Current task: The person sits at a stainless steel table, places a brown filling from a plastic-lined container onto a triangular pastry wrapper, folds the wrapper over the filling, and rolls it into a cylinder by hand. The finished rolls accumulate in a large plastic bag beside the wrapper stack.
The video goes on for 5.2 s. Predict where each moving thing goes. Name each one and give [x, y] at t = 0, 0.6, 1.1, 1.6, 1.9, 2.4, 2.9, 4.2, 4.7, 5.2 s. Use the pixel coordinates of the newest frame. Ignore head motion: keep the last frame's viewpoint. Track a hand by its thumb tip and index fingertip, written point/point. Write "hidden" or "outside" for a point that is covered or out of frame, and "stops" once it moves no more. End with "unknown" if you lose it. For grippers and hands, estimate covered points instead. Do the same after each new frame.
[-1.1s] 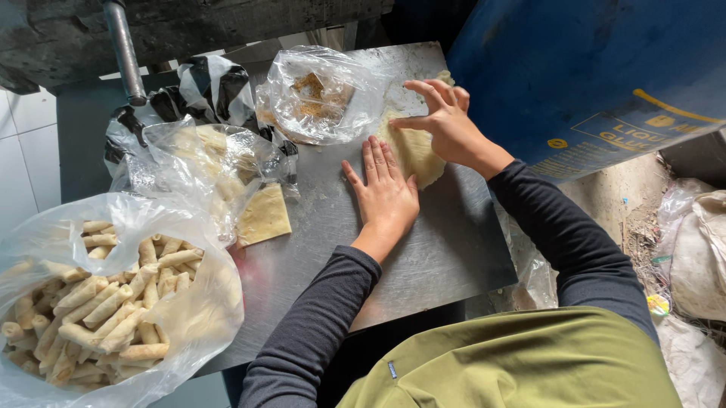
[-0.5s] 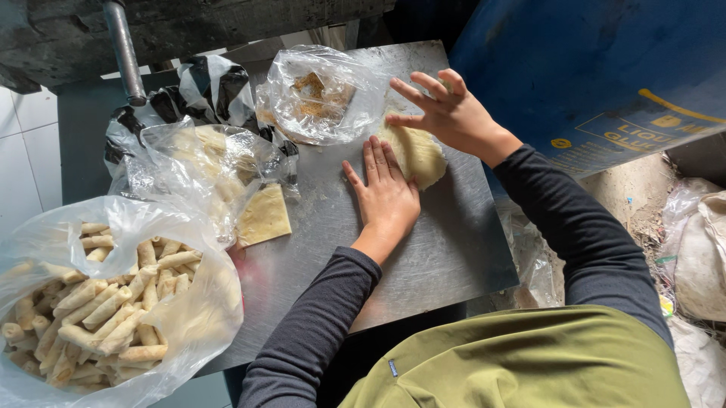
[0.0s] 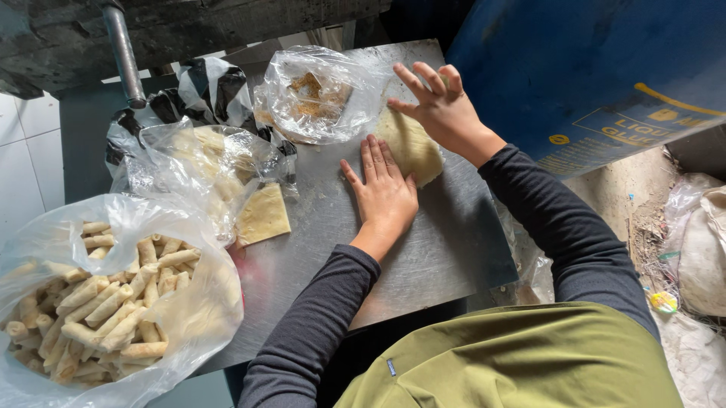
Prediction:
triangular pastry wrapper: [415, 160] [415, 160] [415, 160] [415, 160] [415, 160] [413, 165] [422, 143] [367, 201] stops
clear plastic bag of brown filling: [319, 96] [319, 96] [319, 96] [319, 96] [319, 96] [319, 96] [319, 96] [312, 84] [308, 79] [316, 86]
left hand: [410, 176]/[379, 142] [409, 172]/[378, 140] [413, 185]/[408, 176] [409, 177]/[407, 174] [407, 183]/[397, 180] [421, 181]/[403, 163] [402, 165]/[395, 157] [302, 106]/[248, 83] [303, 119]/[253, 95] [306, 125]/[258, 98]
right hand: [429, 104]/[390, 104] [445, 127]/[418, 116] [457, 169]/[422, 164] [448, 174]/[437, 156] [425, 183]/[425, 177] [427, 163]/[428, 159] [436, 135]/[435, 136] [329, 76]/[356, 43] [329, 33]/[317, 27] [352, 40]/outside

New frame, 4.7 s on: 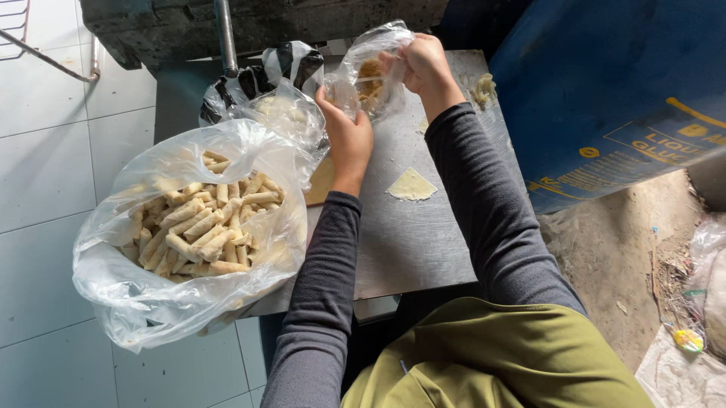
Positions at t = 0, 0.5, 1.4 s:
clear plastic bag of brown filling: [369, 76] [375, 82] [374, 90]
left hand: [360, 110]/[322, 84] [363, 115]/[326, 87] [401, 188]/[384, 178]
right hand: [396, 35]/[386, 30] [415, 43]/outside [408, 92]/[398, 88]

